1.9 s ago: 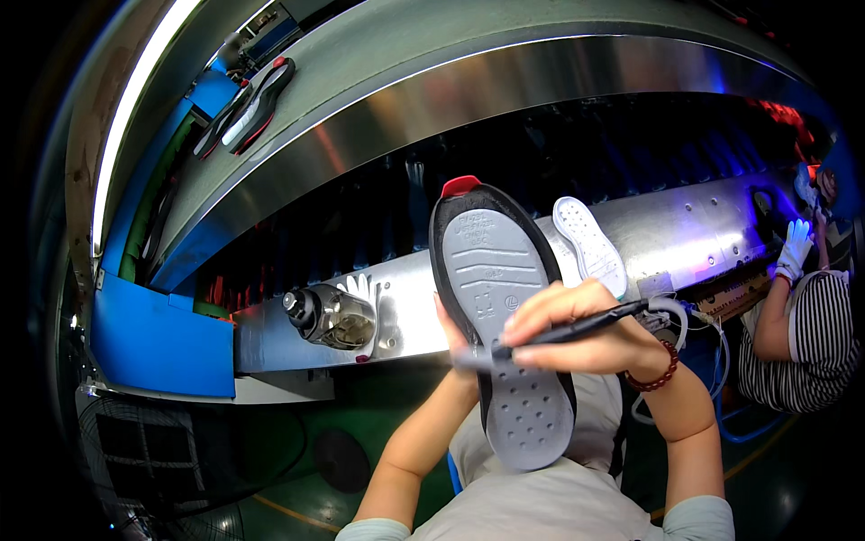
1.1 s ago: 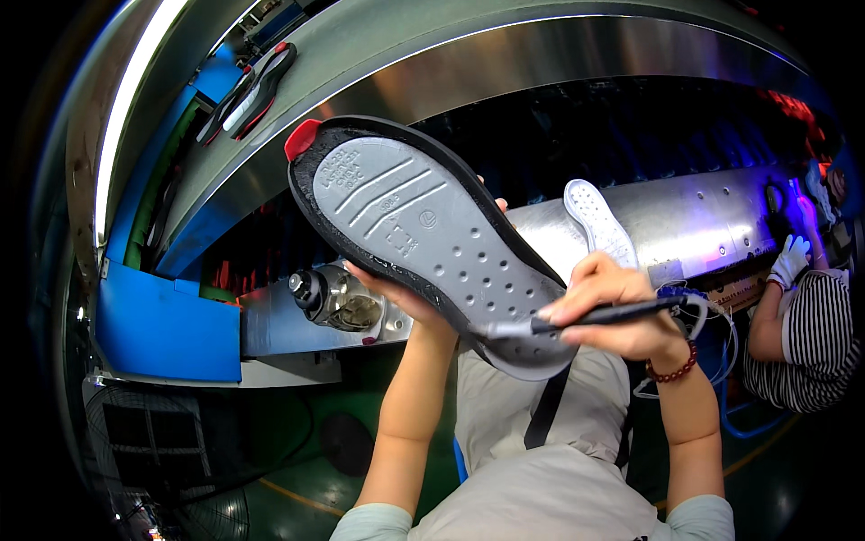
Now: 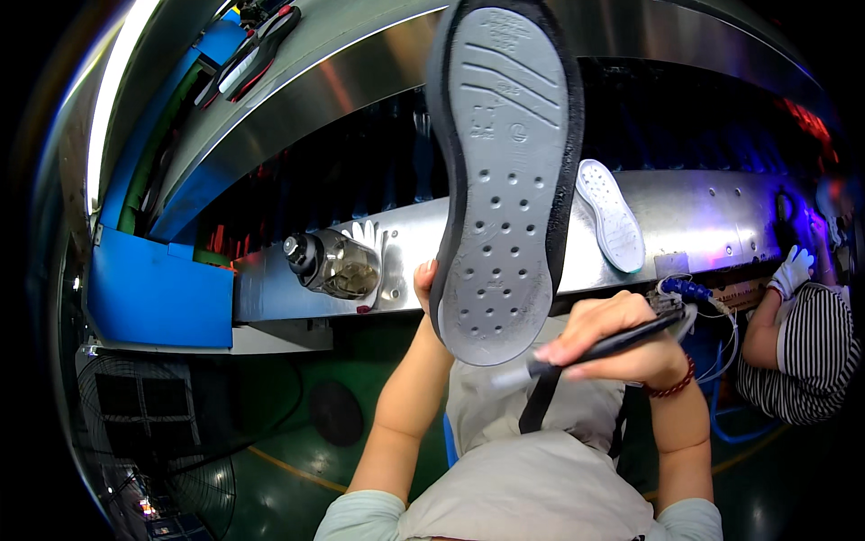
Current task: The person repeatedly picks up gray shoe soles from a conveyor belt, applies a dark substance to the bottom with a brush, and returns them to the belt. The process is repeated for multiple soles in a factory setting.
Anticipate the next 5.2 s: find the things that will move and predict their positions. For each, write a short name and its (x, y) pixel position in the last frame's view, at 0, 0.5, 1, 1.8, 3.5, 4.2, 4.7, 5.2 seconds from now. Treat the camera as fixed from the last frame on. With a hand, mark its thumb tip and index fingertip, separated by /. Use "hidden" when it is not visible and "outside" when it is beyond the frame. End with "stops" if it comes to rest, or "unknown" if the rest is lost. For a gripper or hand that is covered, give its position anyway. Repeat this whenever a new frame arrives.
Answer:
black-handled glue brush: (588, 352) (598, 343) (629, 355) (644, 330) (549, 293) (591, 275) (569, 321) (574, 310)
gray and black sole with red tip: (504, 179) (568, 283) (549, 312) (526, 308) (527, 262) (521, 253) (515, 253) (519, 259)
left hand: (418, 261)/(483, 224) (506, 285)/(544, 294) (502, 302)/(529, 315) (435, 315)/(476, 310) (487, 277)/(525, 277) (478, 269)/(518, 262) (472, 266)/(510, 260) (478, 273)/(521, 266)
right hand: (570, 381)/(556, 358) (586, 368)/(571, 361) (615, 362)/(597, 361) (635, 342)/(623, 335) (539, 304)/(547, 272) (611, 268)/(597, 270) (565, 317)/(564, 306) (568, 307)/(568, 294)

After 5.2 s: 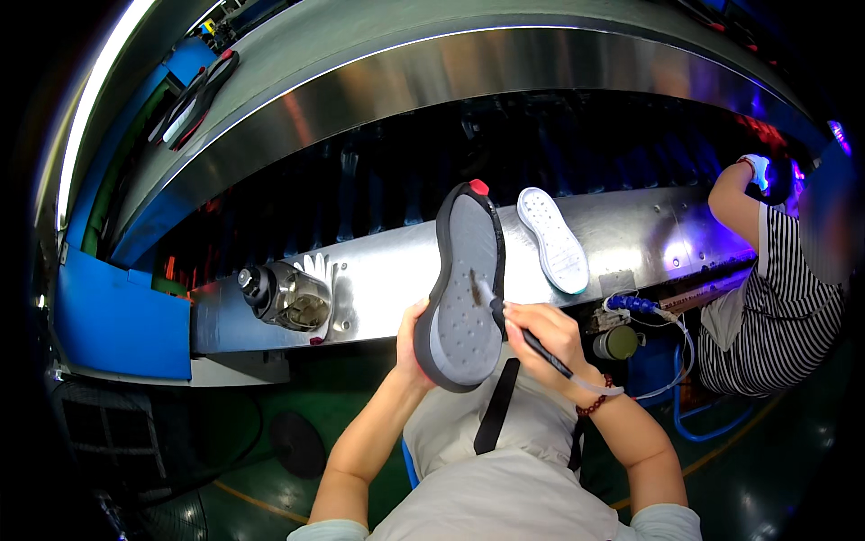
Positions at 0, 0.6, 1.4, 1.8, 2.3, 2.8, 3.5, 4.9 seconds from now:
black-handled glue brush: (520, 330) (528, 305) (565, 274) (559, 274) (530, 317) (579, 270) (619, 274) (597, 285)
gray and black sole with red tip: (464, 285) (470, 277) (461, 266) (462, 270) (457, 258) (463, 266) (333, 84) (290, 25)
left hand: (424, 300)/(466, 292) (447, 302)/(489, 296) (413, 308)/(452, 288) (415, 308)/(456, 292) (442, 299)/(473, 284) (408, 299)/(453, 280) (260, 117)/(354, 68) outside
right hand: (514, 328)/(513, 315) (519, 295)/(518, 292) (588, 261)/(572, 266) (581, 261)/(564, 265) (520, 304)/(517, 305) (607, 257)/(595, 261) (645, 277)/(637, 277) (615, 282)/(605, 275)

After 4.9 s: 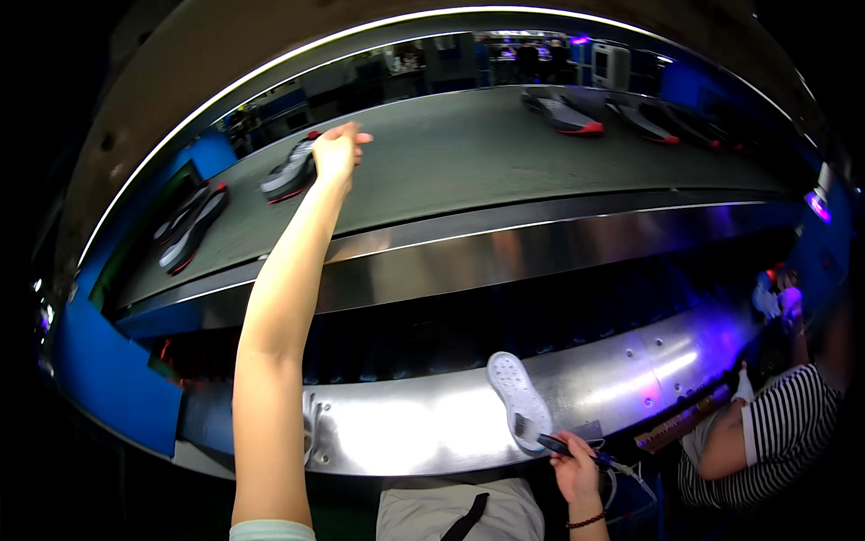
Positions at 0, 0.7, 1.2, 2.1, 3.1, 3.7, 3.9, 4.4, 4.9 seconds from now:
black-handled glue brush: (554, 444) (559, 447) (560, 452) (555, 438) (513, 463) (483, 427) (451, 466) (468, 452) (471, 512)
gray and black sole with red tip: (564, 114) (564, 114) (558, 107) (346, 279) (413, 460) (444, 486) (438, 471) (438, 484) (406, 462)
left hand: (353, 121)/(362, 126) (590, 152)/(579, 117) (588, 154)/(575, 137) (308, 329)/(314, 285) (354, 445)/(418, 438) (396, 442)/(466, 434) (385, 436)/(437, 417) (372, 439)/(434, 421) (338, 438)/(407, 406)
right hand: (572, 440)/(563, 434) (552, 454)/(554, 440) (552, 458)/(554, 444) (560, 442)/(562, 429) (518, 468)/(513, 454) (471, 432)/(467, 421) (441, 468)/(439, 455) (456, 467)/(450, 451) (463, 525)/(451, 512)

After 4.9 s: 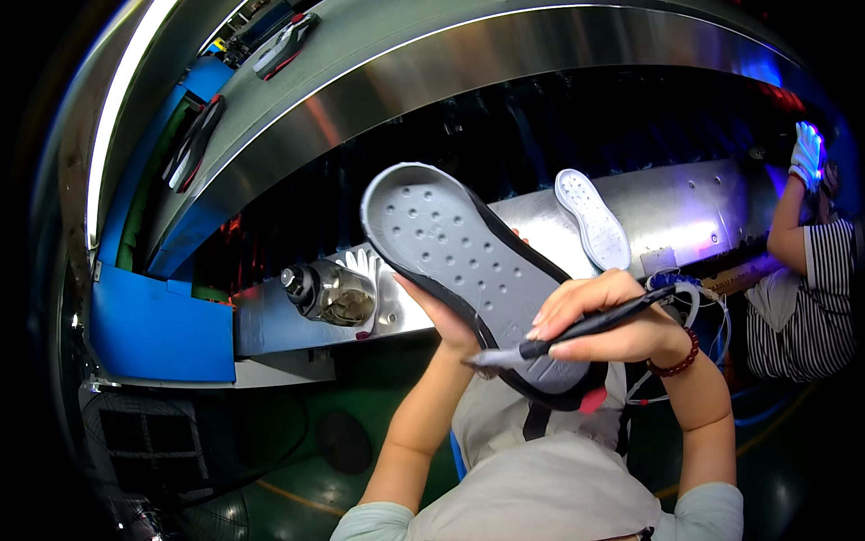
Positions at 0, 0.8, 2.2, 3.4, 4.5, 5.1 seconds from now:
black-handled glue brush: (568, 333) (592, 341) (572, 333) (603, 345) (590, 265) (561, 243)
gray and black sole with red tip: (480, 284) (443, 255) (484, 189) (566, 296) (515, 273) (543, 281)
left hand: (396, 272)/(471, 221) (342, 264)/(421, 186) (403, 262)/(457, 221) (506, 282)/(546, 282) (450, 249)/(520, 234) (484, 261)/(536, 252)
right hand: (559, 353)/(544, 336) (586, 361)/(577, 349) (576, 353)/(569, 330) (589, 366)/(579, 358) (585, 274)/(577, 256) (539, 238)/(539, 225)

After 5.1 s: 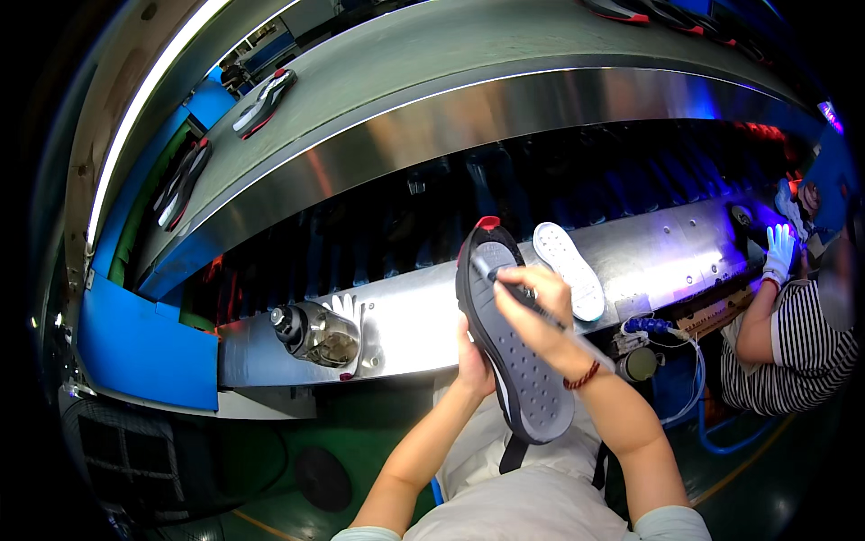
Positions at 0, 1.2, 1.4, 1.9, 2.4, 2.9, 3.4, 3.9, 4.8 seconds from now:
black-handled glue brush: (524, 296) (541, 341) (548, 350) (569, 395) (563, 363) (558, 385) (592, 407) (599, 381) (625, 336)
gray and black sole with red tip: (512, 331) (481, 312) (457, 296) (422, 287) (433, 275) (530, 283) (533, 360) (522, 367) (504, 360)
left hand: (455, 312)/(506, 303) (408, 301)/(479, 267) (381, 298)/(465, 249) (345, 295)/(419, 228) (346, 282)/(423, 227) (446, 319)/(488, 313) (513, 334)/(521, 348) (487, 347)/(490, 356) (437, 345)/(455, 356)
right hand: (503, 292)/(504, 279) (530, 356)/(519, 339) (544, 372)/(534, 349) (557, 419)/(546, 404) (571, 376)/(562, 358) (555, 407)/(543, 391) (582, 418)/(566, 414) (597, 396)/(585, 392) (625, 356)/(616, 345)

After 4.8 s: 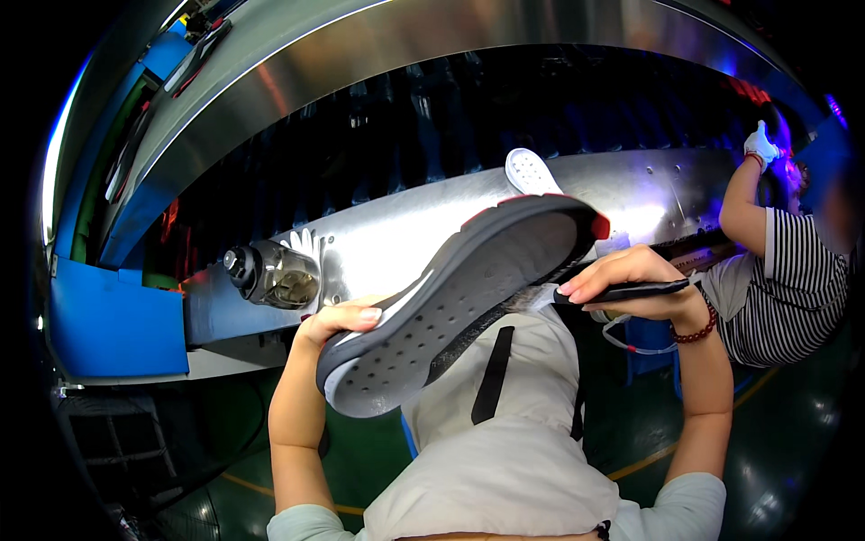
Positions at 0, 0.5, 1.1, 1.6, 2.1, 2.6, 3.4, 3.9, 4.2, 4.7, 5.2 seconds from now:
black-handled glue brush: (595, 293) (569, 219) (608, 257) (613, 246) (601, 238) (592, 242) (628, 242) (623, 251) (608, 251) (541, 208) (548, 291)
gray and black sole with red tip: (459, 306) (479, 277) (310, 27) (263, 16) (253, 25) stops
gray and black sole with red tip: hidden outside outside outside outside outside (484, 41) (442, 276) (470, 272) (519, 283) (476, 279)
left hand: (384, 295)/(406, 304) (413, 290)/(449, 286) (233, 58)/(293, 15) (213, 39)/(242, 20) outside outside (409, 144)/(429, 106) (353, 287)/(414, 252) (388, 254)/(448, 235) (433, 248)/(505, 232) (381, 249)/(443, 218)
right hand: (593, 315)/(584, 303) (563, 227)/(555, 213) (617, 259)/(615, 244) (618, 247)/(613, 237) (597, 244)/(595, 227) (585, 242)/(582, 232) (628, 244)/(626, 233) (622, 251)/(621, 241) (610, 254)/(606, 237) (531, 214)/(524, 202) (538, 306)/(528, 288)

